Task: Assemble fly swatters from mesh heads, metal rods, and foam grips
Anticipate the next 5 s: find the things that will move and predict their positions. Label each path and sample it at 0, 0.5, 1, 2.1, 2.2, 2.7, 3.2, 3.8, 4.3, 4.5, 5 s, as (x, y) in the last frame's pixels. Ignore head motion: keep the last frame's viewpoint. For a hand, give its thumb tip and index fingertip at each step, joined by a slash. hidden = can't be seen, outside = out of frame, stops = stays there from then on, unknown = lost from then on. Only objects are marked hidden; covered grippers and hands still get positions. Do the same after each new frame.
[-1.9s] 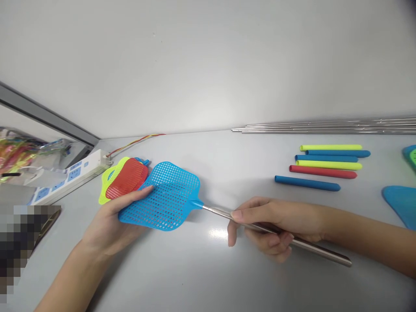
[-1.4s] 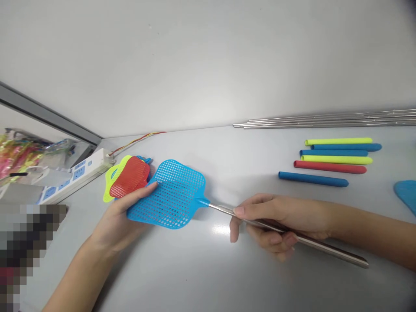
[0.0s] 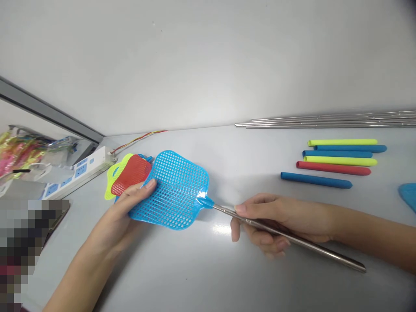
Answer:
blue mesh swatter head: (172, 191) (174, 191) (175, 191) (197, 203) (197, 203) (194, 199) stops
telescopic metal rod: (287, 236) (288, 235) (289, 236) (313, 245) (314, 245) (314, 247) (314, 247) (311, 246) (306, 244) stops
left hand: (158, 183)/(168, 175) (160, 182)/(172, 176) (161, 182)/(169, 172) (182, 199)/(192, 201) (182, 197)/(192, 200) (180, 193)/(188, 195) stops

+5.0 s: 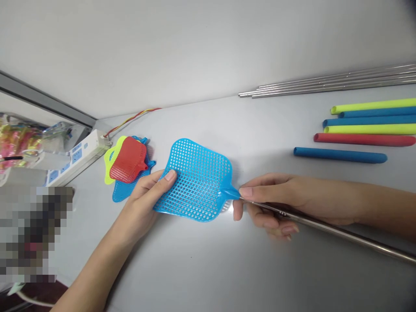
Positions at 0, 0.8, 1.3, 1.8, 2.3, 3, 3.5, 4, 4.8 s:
blue mesh swatter head: (196, 180) (197, 181) (199, 182) (203, 184) stops
telescopic metal rod: (328, 229) (326, 228) (324, 227) (323, 225) (315, 223) (312, 222) (310, 221) (306, 220) (304, 220)
left hand: (179, 176)/(190, 177) (180, 177)/(190, 178) (180, 178)/(193, 176) (182, 184)/(193, 184) (183, 186)/(194, 186) stops

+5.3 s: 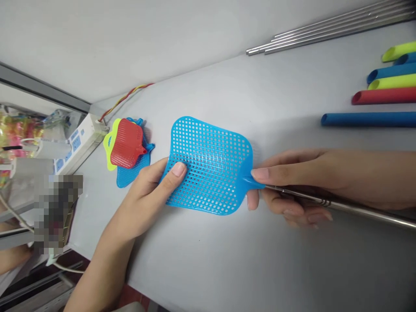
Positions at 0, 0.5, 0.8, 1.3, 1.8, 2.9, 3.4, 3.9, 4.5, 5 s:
telescopic metal rod: (340, 206) (323, 203) (327, 203) (331, 204) (332, 204) (307, 199) (306, 199) (305, 199) (368, 205) (387, 209)
left hand: (183, 169)/(199, 168) (183, 170)/(196, 175) (184, 169)/(197, 174) (184, 169)/(198, 173) (183, 170)/(198, 172) (183, 171)/(187, 185) (183, 171)/(185, 187) (186, 170)/(193, 181) (181, 173)/(192, 175) (187, 172)/(193, 185)

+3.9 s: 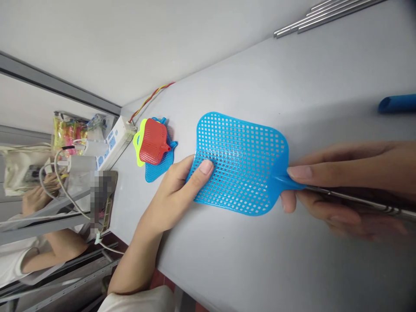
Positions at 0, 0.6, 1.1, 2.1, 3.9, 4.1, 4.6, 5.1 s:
blue mesh swatter head: (239, 164) (231, 166) (232, 168) (210, 159) (177, 143) (175, 143) (167, 141) (145, 153)
telescopic metal rod: (365, 202) hidden hidden hidden (384, 178) (384, 179) (365, 177) (347, 196)
left hand: (212, 165)/(217, 177) (206, 168)/(215, 170) (212, 168)/(217, 181) (193, 167)/(202, 173) (154, 138)/(164, 142) (154, 145)/(159, 143) (122, 135)/(138, 131) (208, 183)/(226, 153)
right hand: (285, 178)/(290, 215) (288, 170)/(305, 212) (291, 175)/(318, 208) (302, 171)/(367, 198) (303, 161)/(352, 196) (303, 162)/(353, 196) (299, 162)/(334, 207) (296, 176)/(290, 222)

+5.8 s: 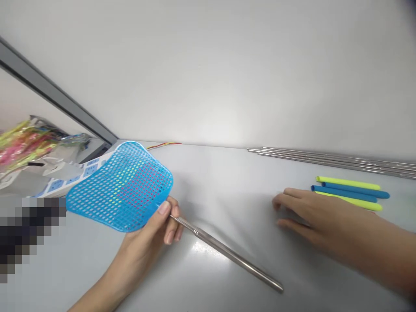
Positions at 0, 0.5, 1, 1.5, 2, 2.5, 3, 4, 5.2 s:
blue mesh swatter head: (124, 188) (130, 192) (66, 183) (56, 181) (68, 180) (76, 179) (87, 180) (92, 193) (108, 201)
telescopic metal rod: (226, 250) (231, 246) (190, 214) (191, 217) (196, 219) (198, 220) (200, 222) (208, 229) (216, 231)
blue foam grip: hidden hidden (298, 258) (274, 256) (278, 266) (280, 264) (280, 266) (270, 255) (275, 256)
left hand: (167, 203)/(178, 217) (169, 201)/(188, 208) (126, 182)/(143, 194) (107, 183)/(126, 195) (114, 185)/(129, 198) (116, 186)/(130, 195) (126, 188)/(141, 197) (143, 198)/(162, 216) (164, 200)/(178, 221)

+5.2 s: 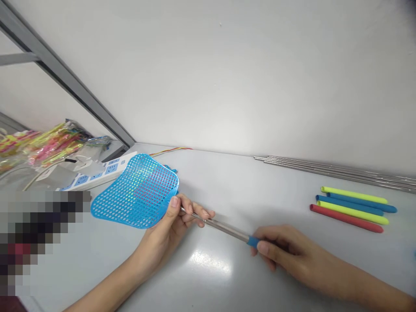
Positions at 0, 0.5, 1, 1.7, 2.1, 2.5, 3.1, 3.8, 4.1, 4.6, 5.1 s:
blue mesh swatter head: (138, 192) (142, 193) (144, 192) (148, 193) (149, 192) (150, 192) (151, 193) (155, 193) (157, 193) stops
left hand: (180, 196)/(191, 216) (183, 196)/(192, 218) (185, 196)/(193, 216) (185, 196)/(195, 215) (186, 195)/(197, 213) (187, 196)/(197, 212) (188, 195)/(199, 210) (192, 196)/(200, 209) stops
right hand: (257, 244)/(262, 265) (254, 243)/(269, 269) (252, 246)/(271, 270) (252, 246)/(271, 270) (252, 246)/(273, 270) (253, 245)/(272, 271) (252, 246)/(271, 270) (253, 245)/(273, 271) stops

